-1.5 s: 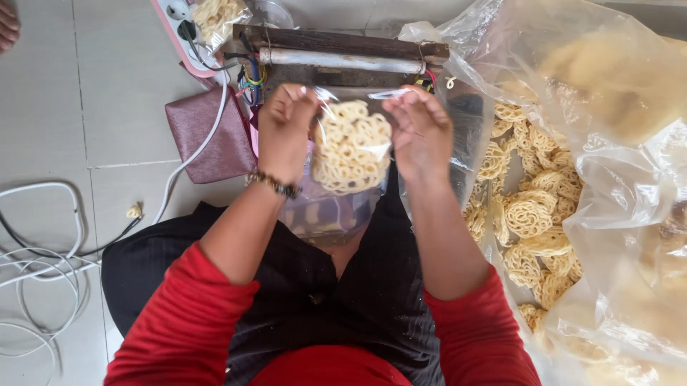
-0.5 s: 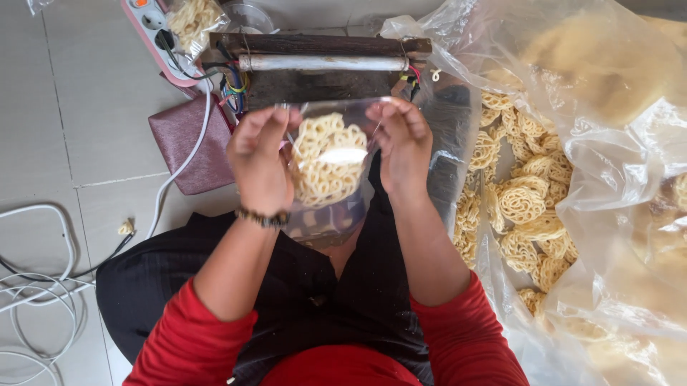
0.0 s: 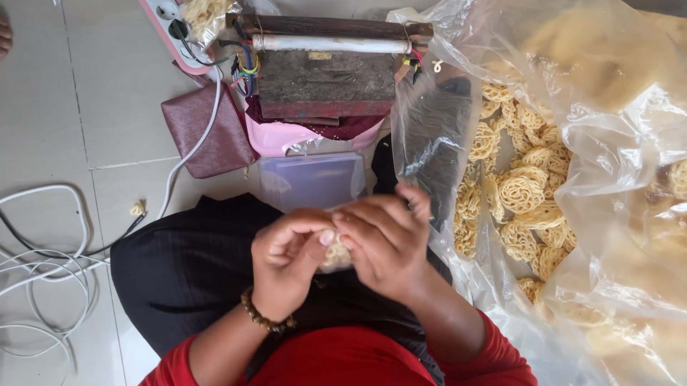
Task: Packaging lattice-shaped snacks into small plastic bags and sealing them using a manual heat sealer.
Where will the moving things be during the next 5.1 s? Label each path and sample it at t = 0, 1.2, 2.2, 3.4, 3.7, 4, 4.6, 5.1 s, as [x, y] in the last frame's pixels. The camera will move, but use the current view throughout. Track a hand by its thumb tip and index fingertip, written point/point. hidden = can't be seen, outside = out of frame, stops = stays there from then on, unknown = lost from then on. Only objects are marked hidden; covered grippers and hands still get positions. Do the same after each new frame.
small clear bag of lattice snacks: [335, 250] [131, 155] hidden hidden hidden hidden hidden hidden
small clear plastic bag: hidden hidden hidden [389, 308] [381, 305] [342, 248] [319, 258] [350, 281]
bunch of round lattice snacks: hidden hidden [517, 191] [520, 177] [510, 188] [518, 176] [416, 231] [402, 221]
left hand: [322, 233]/[321, 226] [101, 177]/[90, 183] [313, 202]/[304, 174] [379, 300]/[373, 234] [352, 256]/[363, 238] [315, 231]/[312, 213] [298, 224]/[304, 202] [308, 245]/[319, 203]
right hand: [349, 223]/[346, 210] [359, 300]/[348, 257] [515, 190]/[534, 188] [540, 194]/[531, 193] [527, 193]/[521, 199] [527, 194]/[525, 196] [450, 251]/[440, 229] [431, 242]/[424, 220]

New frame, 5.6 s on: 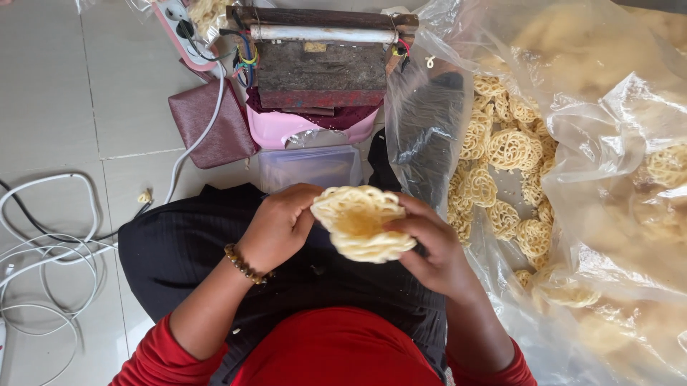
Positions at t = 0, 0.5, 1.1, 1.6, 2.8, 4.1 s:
small clear plastic bag: [322, 231] [334, 252] [346, 214] [365, 252] [350, 241] [355, 238]
bunch of round lattice snacks: [363, 222] [333, 267] [346, 211] [366, 250] [351, 253] [349, 242]
left hand: [307, 203]/[331, 193] [333, 238]/[350, 214] [337, 223]/[350, 183] [333, 282]/[341, 244] [352, 250]/[347, 210] [343, 266]/[352, 211]
right hand: [396, 248]/[391, 230] [363, 272]/[352, 263] [351, 244]/[350, 201] [409, 213]/[415, 198] [407, 229]/[402, 224] [401, 230]/[392, 210]

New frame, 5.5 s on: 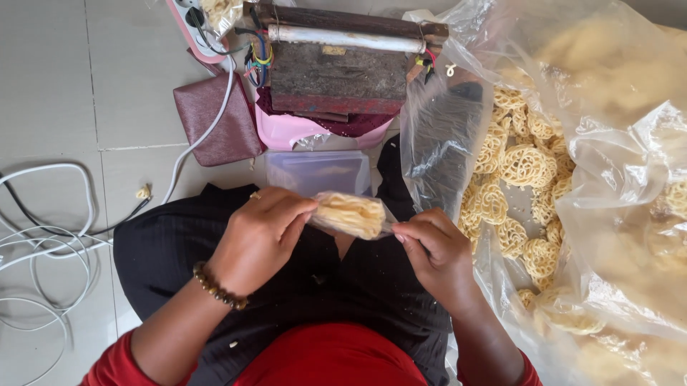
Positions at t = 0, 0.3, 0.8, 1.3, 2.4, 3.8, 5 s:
small clear plastic bag: [350, 216] [371, 141] [354, 106] [351, 126] [249, 304] hidden hidden
bunch of round lattice snacks: [350, 216] [371, 148] [354, 113] [351, 132] [262, 309] hidden hidden
left hand: [302, 207]/[314, 206] [329, 107]/[328, 115] [306, 48]/[306, 49] [305, 71]/[306, 75] [213, 298]/[214, 284] [308, 203]/[298, 185] [304, 202]/[297, 178]
right hand: [399, 229]/[396, 228] [432, 105]/[431, 105] [405, 53]/[402, 56] [404, 75]/[405, 70] [283, 330]/[292, 275] [472, 301]/[475, 296] [573, 270]/[578, 257]

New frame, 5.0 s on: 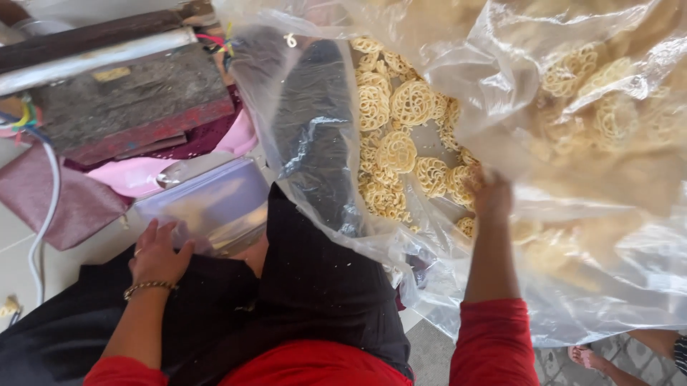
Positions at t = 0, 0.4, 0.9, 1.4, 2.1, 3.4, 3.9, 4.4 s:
small clear plastic bag: hidden hidden hidden hidden [248, 271] [314, 324] [279, 310] [167, 297]
left hand: [192, 245]/[174, 223] [195, 241]/[172, 217] [209, 239]/[179, 212] [202, 233]/[175, 209] [258, 308]/[256, 276] [294, 313]/[274, 258] [222, 302]/[225, 284] [102, 321]/[90, 306]
right hand: [483, 182]/[485, 166] [491, 156]/[516, 148] [445, 150]/[467, 140] [430, 155]/[438, 147] [422, 276]/[414, 275] [376, 262]/[379, 256] [402, 298]/[392, 288] [411, 187]/[418, 183]

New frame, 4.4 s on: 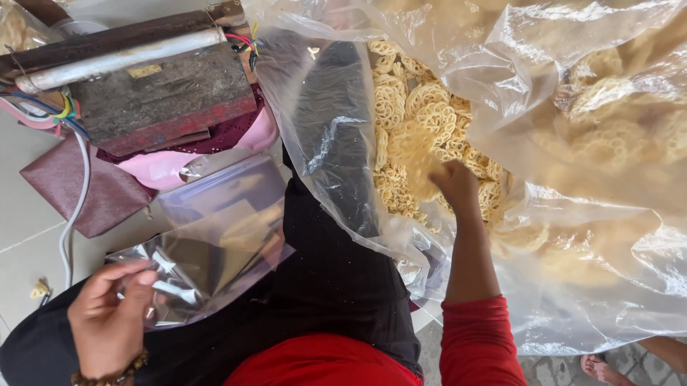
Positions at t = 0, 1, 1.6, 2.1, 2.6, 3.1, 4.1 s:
small clear plastic bag: [209, 263] [167, 355] [253, 271] [234, 286] [240, 306] [268, 333] [250, 377]
bunch of round lattice snacks: [414, 159] [407, 141] [247, 259] [232, 273] [241, 303] [270, 337] outside
left hand: [155, 278]/[146, 264] [127, 305]/[122, 297] [228, 279]/[232, 242] [231, 279]/[225, 240] [224, 312]/[195, 233] [267, 341]/[281, 304] [251, 366]/[276, 322]
right hand: [432, 178]/[439, 175] [420, 155]/[425, 136] [282, 266]/[254, 259] [249, 285]/[205, 285] [282, 283]/[255, 266] [280, 304]/[260, 290] [289, 350]/[292, 352]

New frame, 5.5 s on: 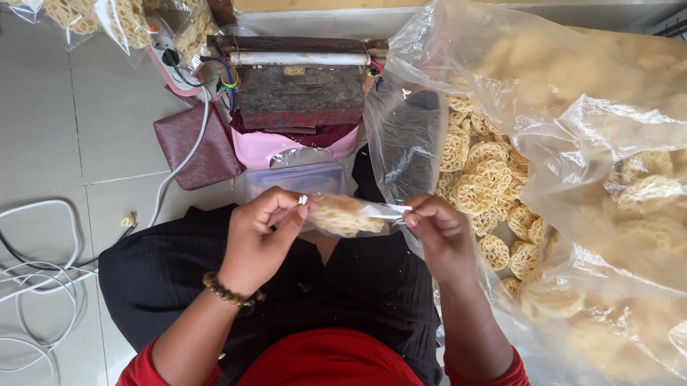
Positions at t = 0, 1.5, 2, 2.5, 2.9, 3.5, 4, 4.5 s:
small clear plastic bag: [349, 216] [317, 110] [320, 129] [328, 206] [286, 241] hidden hidden hidden
bunch of round lattice snacks: [343, 216] [317, 114] [317, 135] [327, 211] [293, 246] hidden hidden hidden
round lattice snack: hidden hidden hidden hidden hidden hidden [502, 200] [481, 195]
left hand: [302, 207]/[302, 212] [271, 59]/[271, 61] [289, 102]/[294, 102] [264, 188]/[265, 181] [268, 249]/[254, 217] [193, 162]/[197, 154] [293, 193]/[282, 168] [294, 188]/[280, 163]
right hand: [407, 217]/[410, 224] [360, 60]/[360, 63] [363, 91]/[366, 80] [413, 182]/[400, 182] [308, 280]/[320, 230] [461, 187]/[476, 170] [521, 201]/[518, 205] [502, 202]/[493, 206]

